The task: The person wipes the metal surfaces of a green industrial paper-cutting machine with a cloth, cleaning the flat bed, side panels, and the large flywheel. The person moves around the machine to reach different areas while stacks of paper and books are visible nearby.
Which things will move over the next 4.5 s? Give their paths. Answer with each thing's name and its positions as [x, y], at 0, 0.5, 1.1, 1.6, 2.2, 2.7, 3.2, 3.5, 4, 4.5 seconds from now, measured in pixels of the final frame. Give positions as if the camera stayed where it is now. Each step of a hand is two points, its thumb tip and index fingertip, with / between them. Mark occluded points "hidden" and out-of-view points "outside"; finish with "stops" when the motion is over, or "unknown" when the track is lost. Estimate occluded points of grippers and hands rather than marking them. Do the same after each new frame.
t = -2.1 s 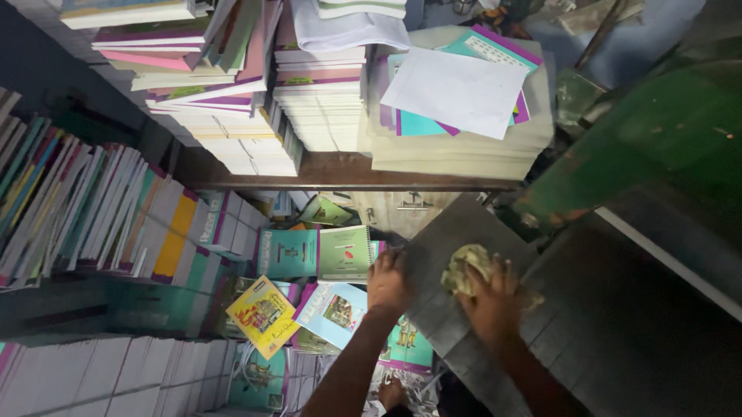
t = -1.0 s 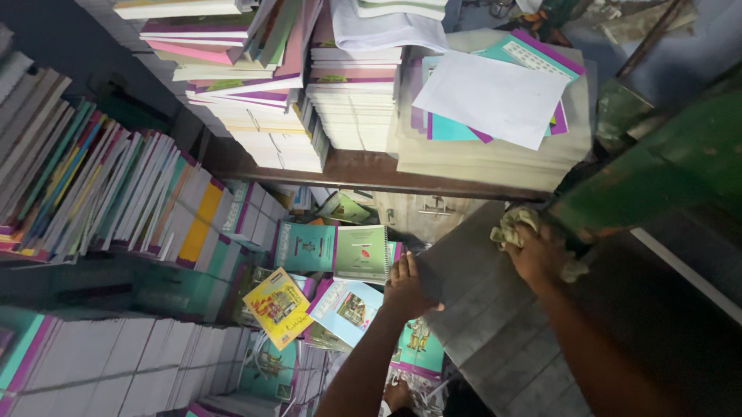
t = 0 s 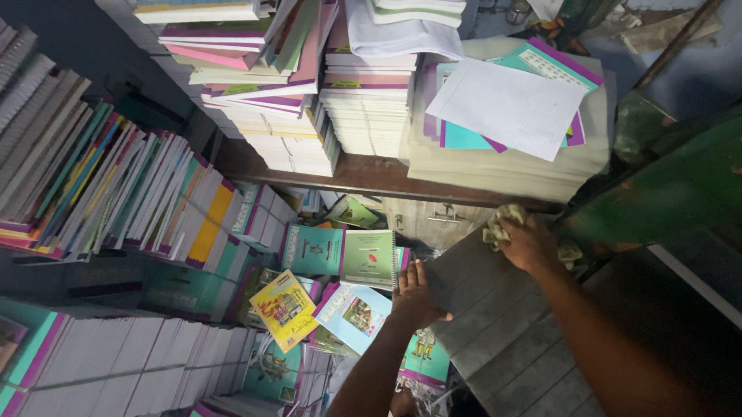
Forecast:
crumpled yellow-green cloth: [515, 227] [512, 228] [513, 225] [519, 240] [526, 248] [521, 238] [520, 238] [524, 245] [524, 243] [522, 237]
right hand: [497, 244]/[502, 218] [499, 244]/[500, 223] [494, 244]/[502, 214] [498, 254]/[508, 233] [502, 266]/[516, 239] [501, 256]/[511, 225] [506, 253]/[511, 231] [505, 261]/[518, 244] [505, 261]/[513, 233] [498, 250]/[513, 225]

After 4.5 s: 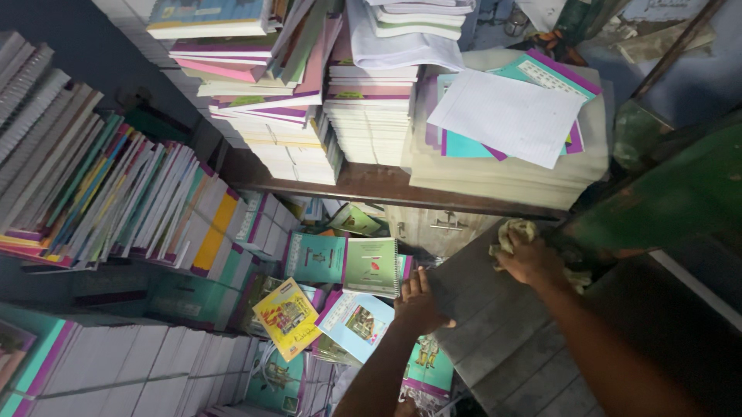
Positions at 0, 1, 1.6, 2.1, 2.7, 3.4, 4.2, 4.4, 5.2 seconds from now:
crumpled yellow-green cloth: [521, 241] [535, 291] [556, 306] [577, 324] [558, 357] [561, 400] outside outside [563, 405]
left hand: [454, 327]/[417, 266] [450, 329]/[418, 268] [448, 329]/[416, 268] [449, 327]/[418, 270] [501, 379]/[501, 345] outside/[547, 399] outside/[544, 416] outside/[550, 416] outside/[559, 403]
right hand: [496, 254]/[511, 229] [509, 310]/[525, 286] [522, 322]/[545, 298] [543, 333]/[564, 312] [523, 373]/[537, 342] outside/[538, 396] outside/[541, 404] outside/[537, 416] outside/[549, 379]

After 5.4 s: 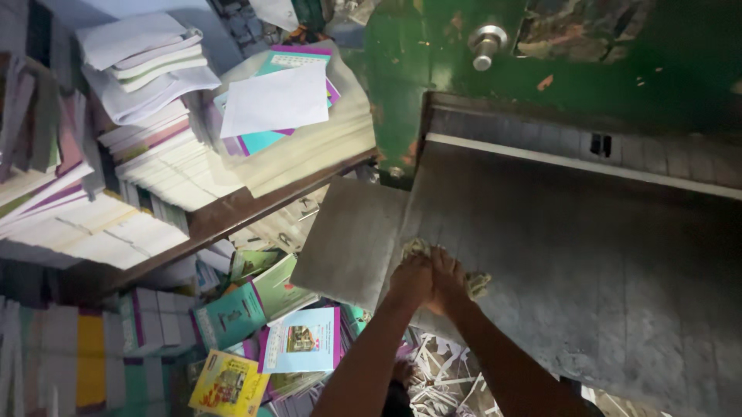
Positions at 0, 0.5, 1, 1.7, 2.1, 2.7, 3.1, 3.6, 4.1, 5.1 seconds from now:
crumpled yellow-green cloth: [434, 262] [439, 254] [438, 249] [477, 276] [494, 305] [501, 304] [487, 305] [451, 279] [415, 243] [421, 236]
left hand: [431, 276]/[427, 263] [426, 270]/[432, 255] [439, 269]/[433, 257] [470, 282]/[471, 243] [495, 332]/[499, 274] [508, 351]/[507, 281] [476, 351]/[492, 281] [448, 317]/[449, 251] [421, 272]/[408, 219] [425, 268]/[413, 215]
right hand: [412, 296]/[420, 254] [407, 280]/[426, 247] [447, 269]/[462, 253] [516, 312]/[574, 304] [526, 319]/[573, 301] [531, 319]/[570, 301] [521, 318]/[571, 300] stops

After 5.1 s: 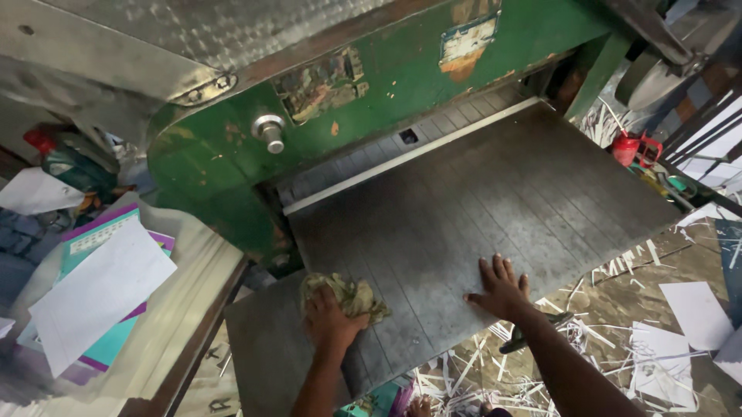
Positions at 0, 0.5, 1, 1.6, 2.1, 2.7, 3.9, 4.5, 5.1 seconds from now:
crumpled yellow-green cloth: [343, 295] [360, 283] [390, 267] [442, 250] [465, 243] [477, 235] [535, 242] [552, 229] [564, 220]
left hand: [367, 319]/[323, 284] [380, 309]/[339, 269] [407, 295]/[375, 249] [458, 280]/[427, 230] [486, 274]/[466, 226] [487, 266]/[478, 225] [495, 287]/[485, 243] [493, 275]/[492, 235] [497, 271]/[497, 230]
right hand: [463, 298]/[482, 255] [462, 297]/[481, 254] [465, 296]/[483, 254] [478, 292]/[488, 254] [476, 285]/[485, 233] [475, 276]/[491, 241] [527, 260]/[547, 233] [547, 246]/[566, 221] [557, 237]/[579, 212]

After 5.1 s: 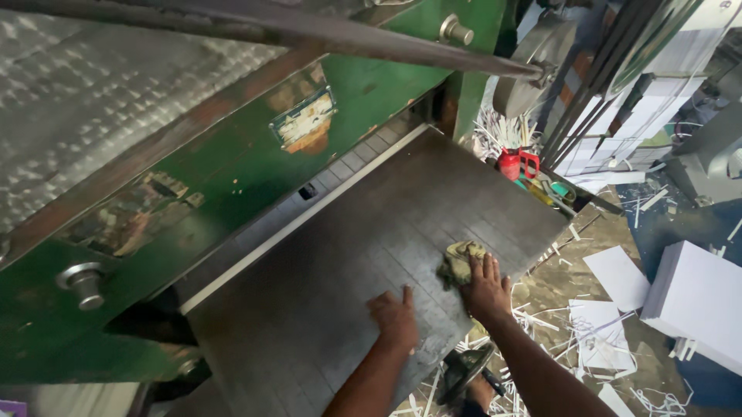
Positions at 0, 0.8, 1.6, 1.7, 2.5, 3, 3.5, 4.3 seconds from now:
crumpled yellow-green cloth: [461, 263] [478, 242] [499, 224] [503, 222] [519, 202] [530, 193] [535, 197] [525, 197]
left hand: [410, 333]/[403, 286] [419, 306]/[411, 282] [437, 294]/[438, 268] [439, 295]/[440, 268] [456, 303]/[449, 258] [458, 277]/[455, 256] [459, 289]/[457, 255] [456, 257]/[447, 234]
right hand: [458, 283]/[473, 251] [475, 262]/[487, 230] [493, 240]/[507, 209] [496, 237]/[511, 206] [514, 216]/[527, 187] [520, 209]/[536, 181] [523, 209]/[545, 186] [517, 213]/[533, 186]

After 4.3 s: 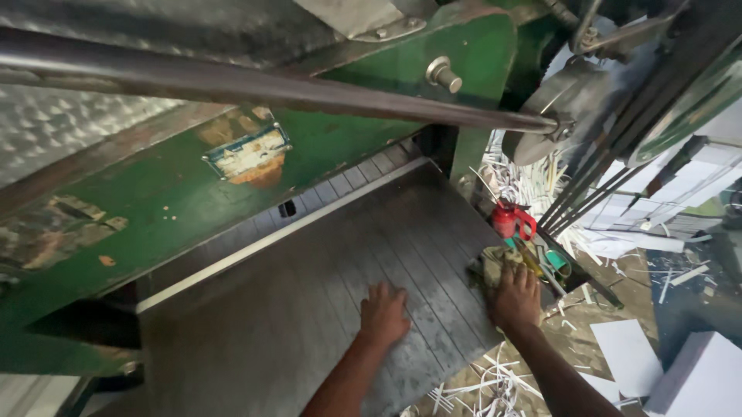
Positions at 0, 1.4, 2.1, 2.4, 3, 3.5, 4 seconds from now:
crumpled yellow-green cloth: [499, 268] [438, 233] [418, 180] [414, 166] [405, 154] [405, 156] [398, 159]
left hand: [405, 322]/[402, 292] [408, 255]/[399, 238] [411, 238]/[397, 224] [409, 237]/[397, 223] [406, 240]/[394, 223] [406, 236]/[394, 224] [404, 244]/[392, 226]
right hand: [485, 285]/[510, 257] [429, 238]/[445, 227] [426, 158]/[425, 164] [430, 145]/[423, 147] [421, 133]/[423, 125] [420, 134]/[416, 126] [410, 142]/[405, 140]

